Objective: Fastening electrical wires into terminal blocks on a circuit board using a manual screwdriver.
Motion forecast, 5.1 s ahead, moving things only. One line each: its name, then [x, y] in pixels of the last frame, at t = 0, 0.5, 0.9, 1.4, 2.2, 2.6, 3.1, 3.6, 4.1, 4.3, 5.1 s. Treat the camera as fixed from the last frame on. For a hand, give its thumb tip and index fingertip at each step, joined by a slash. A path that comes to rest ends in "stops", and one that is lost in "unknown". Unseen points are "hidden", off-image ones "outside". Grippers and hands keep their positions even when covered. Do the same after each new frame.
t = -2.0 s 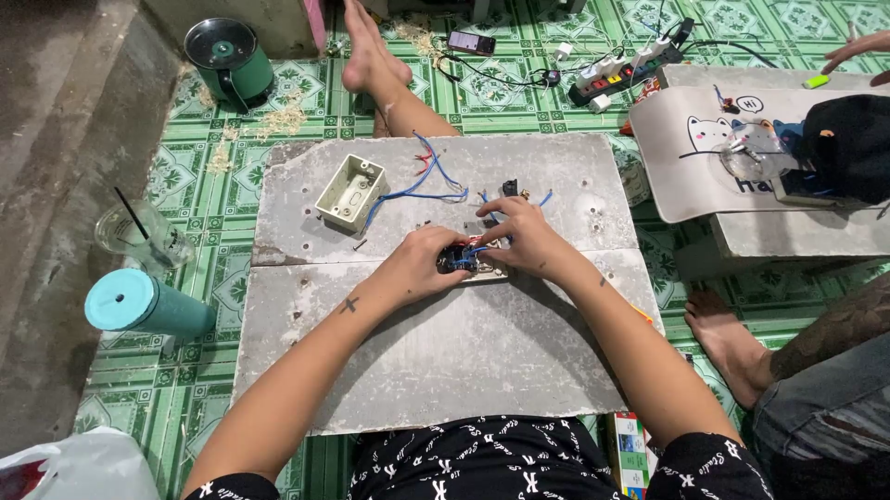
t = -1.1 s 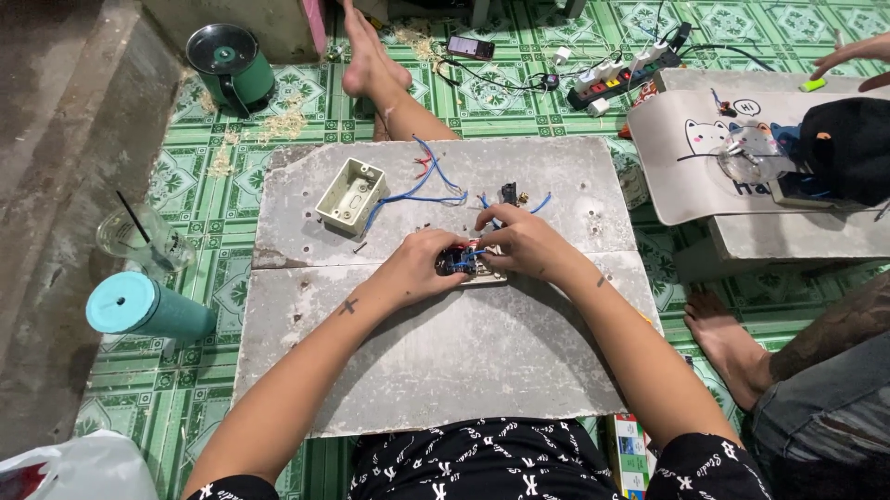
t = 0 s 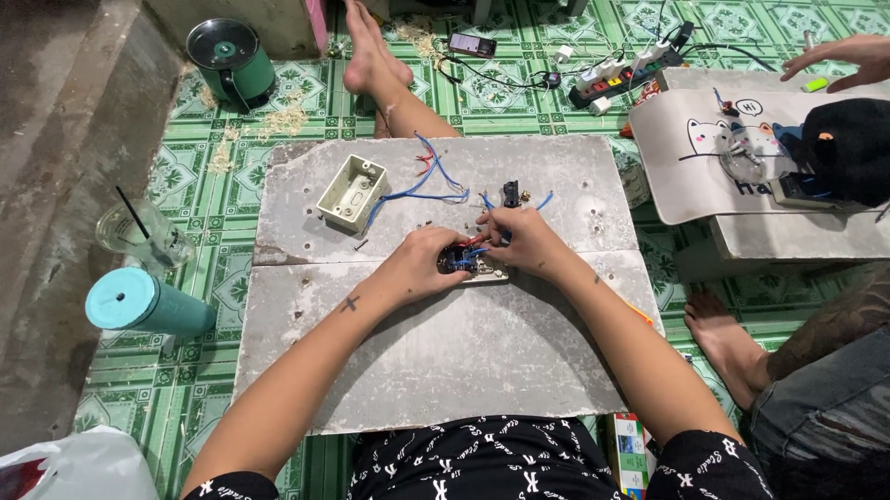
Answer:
yellow and red screwdriver: [641, 314] [641, 314] [641, 314] [641, 314] [628, 219] [508, 159] [514, 164] [552, 156] [597, 125] [647, 113] outside
left hand: [464, 276]/[469, 245] [464, 275]/[468, 244] [464, 276]/[469, 244] [464, 274]/[468, 244] [465, 275]/[469, 244] [462, 278]/[464, 247] [463, 277]/[466, 242] [464, 279]/[468, 243] [465, 279]/[465, 232] [469, 261]/[468, 219] [438, 95]/[456, 94]
right hand: [481, 249]/[496, 242] [495, 232]/[507, 233] [515, 232]/[516, 227] [580, 259]/[574, 240] [626, 230]/[667, 186] [495, 169]/[509, 133] [501, 163]/[516, 138] [541, 160]/[557, 131] [602, 113]/[635, 84] [659, 92]/[706, 60] outside

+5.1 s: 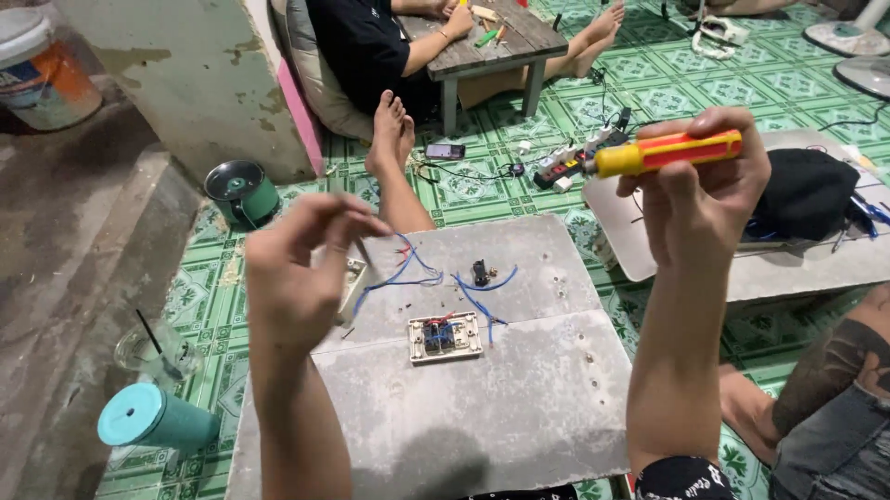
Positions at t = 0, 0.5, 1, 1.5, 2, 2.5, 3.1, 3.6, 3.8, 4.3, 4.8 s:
yellow and red screwdriver: [647, 156] [464, 223] [483, 218] [476, 224] [478, 221] [476, 221] [496, 223] [519, 227] [461, 252] [435, 267] [433, 269]
left hand: [355, 216]/[370, 212] [313, 196]/[309, 194] [304, 197]/[293, 195] [301, 209]/[292, 211] [309, 210]/[298, 211] [320, 210]/[307, 209] [395, 216]/[385, 212] [423, 316]/[429, 303] [442, 348]/[442, 305] [445, 352]/[441, 318] [446, 352]/[439, 324]
right hand: [675, 168]/[690, 134] [488, 245]/[521, 215] [503, 244]/[537, 209] [514, 251]/[541, 215] [517, 248]/[544, 213] [512, 245]/[536, 215] [539, 226]/[567, 204] [530, 198]/[539, 170] [456, 238]/[449, 212] [424, 259]/[411, 234] [426, 266]/[410, 240]

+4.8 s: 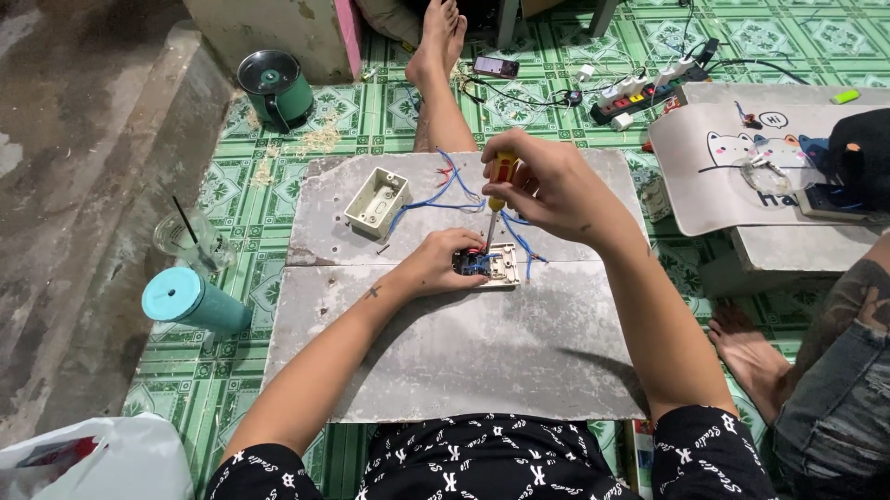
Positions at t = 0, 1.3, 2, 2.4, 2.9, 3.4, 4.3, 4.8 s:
yellow and red screwdriver: [499, 190] [483, 201] [488, 210] [502, 212] [511, 218] [515, 225] hidden [531, 229]
right hand: [490, 186]/[478, 154] [493, 180]/[465, 143] [492, 190]/[471, 155] [500, 193]/[482, 153] stops

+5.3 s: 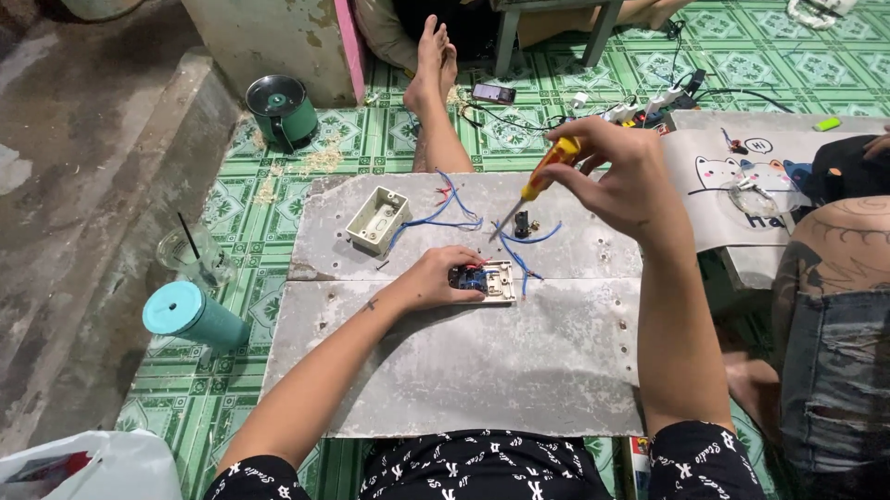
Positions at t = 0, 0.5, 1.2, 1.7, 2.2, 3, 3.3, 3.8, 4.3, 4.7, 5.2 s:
yellow and red screwdriver: [538, 181] [538, 187] [549, 220] [550, 231] stops
small black socket module: [521, 224] [521, 224] [521, 224] [520, 227] [498, 230] [463, 248] [461, 248] [460, 251] [457, 249] [456, 251] [450, 244]
left hand: [479, 298]/[479, 267] [481, 302]/[482, 265] [479, 297]/[484, 263] [480, 300]/[485, 262] [487, 272]/[482, 231] [482, 265]/[480, 223] [479, 268]/[480, 232] [481, 268]/[479, 232] [481, 268]/[478, 229] [475, 254]/[474, 231] [470, 247]/[465, 225]
right hand: [539, 172]/[545, 134] [575, 198]/[584, 185] [564, 237]/[555, 203] [524, 240]/[522, 221] [508, 249]/[506, 216] [483, 266]/[479, 244] [486, 263]/[478, 252] [487, 265]/[482, 256] [487, 262]/[478, 253] [487, 260]/[484, 259] [544, 217]/[529, 212]

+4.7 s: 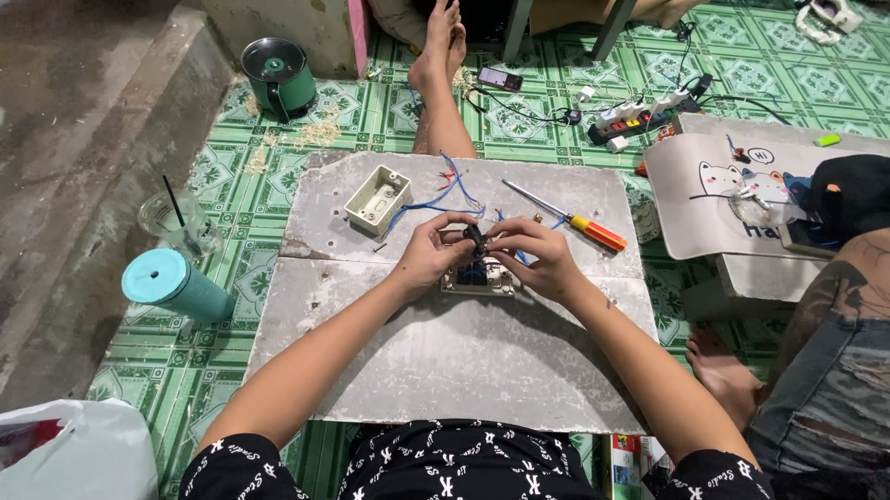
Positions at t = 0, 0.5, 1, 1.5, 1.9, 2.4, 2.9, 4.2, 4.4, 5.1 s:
small black socket module: [474, 239] [470, 229] [479, 238] [482, 244] [487, 251] [486, 255] [486, 254] [484, 250] [485, 251] [494, 260]
small brass terminal: [538, 218] [538, 218] [539, 218] [515, 224] [493, 241] hidden hidden hidden hidden hidden
left hand: [477, 242]/[476, 219] [473, 235]/[469, 211] [479, 248]/[474, 222] [482, 251]/[479, 227] [485, 255]/[489, 231] [484, 259]/[490, 234] [486, 260]/[493, 235] [483, 255]/[484, 226] [485, 258]/[484, 229] [491, 273]/[486, 249]
right hand: [490, 250]/[488, 248] [548, 210]/[535, 204] [540, 222]/[540, 213] [517, 232]/[513, 223] [501, 248]/[499, 246] [494, 249]/[491, 250] [495, 251]/[492, 250] [491, 264]/[485, 241] [489, 263]/[484, 240] [491, 274]/[489, 249]

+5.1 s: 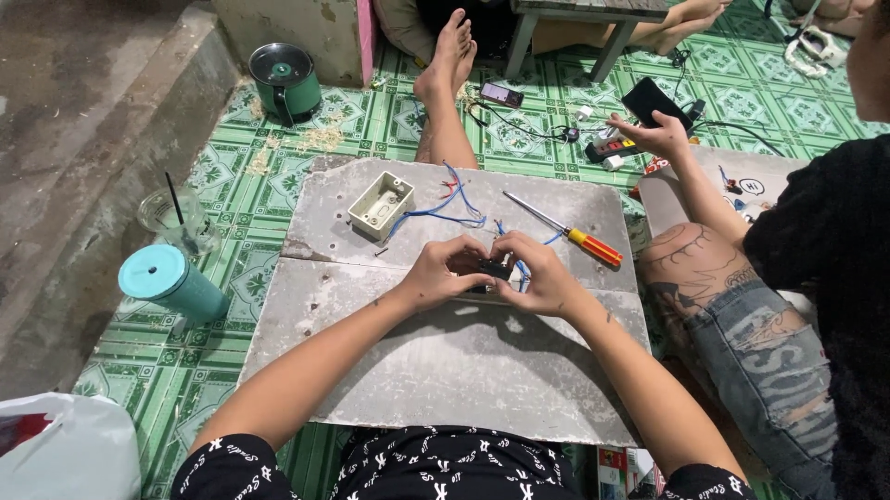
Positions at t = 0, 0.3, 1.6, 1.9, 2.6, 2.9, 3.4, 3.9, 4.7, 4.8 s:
white socket plate with wired terminals: [480, 289] [480, 289] [480, 289] [480, 289] [480, 289] [480, 289] [481, 280] [477, 247] [483, 239] [483, 238]
small black socket module: [495, 268] [494, 269] [489, 271] [493, 263] [492, 260] [504, 256] [515, 247] [518, 235] [509, 241] [509, 243]
left hand: [491, 281]/[487, 257] [492, 277]/[491, 255] [490, 280]/[500, 260] [491, 270]/[495, 252] [492, 261]/[487, 242] [493, 283]/[484, 222] [467, 307]/[492, 238] [474, 277]/[480, 216] [478, 271]/[465, 208] [479, 270]/[466, 208]
right hand: [491, 282]/[490, 257] [499, 257]/[494, 258] [498, 265]/[498, 271] [503, 257]/[492, 250] [497, 278]/[497, 253] [503, 273]/[511, 250] [513, 270]/[525, 247] [517, 252]/[520, 231] [503, 265]/[509, 218] [502, 267]/[511, 216]

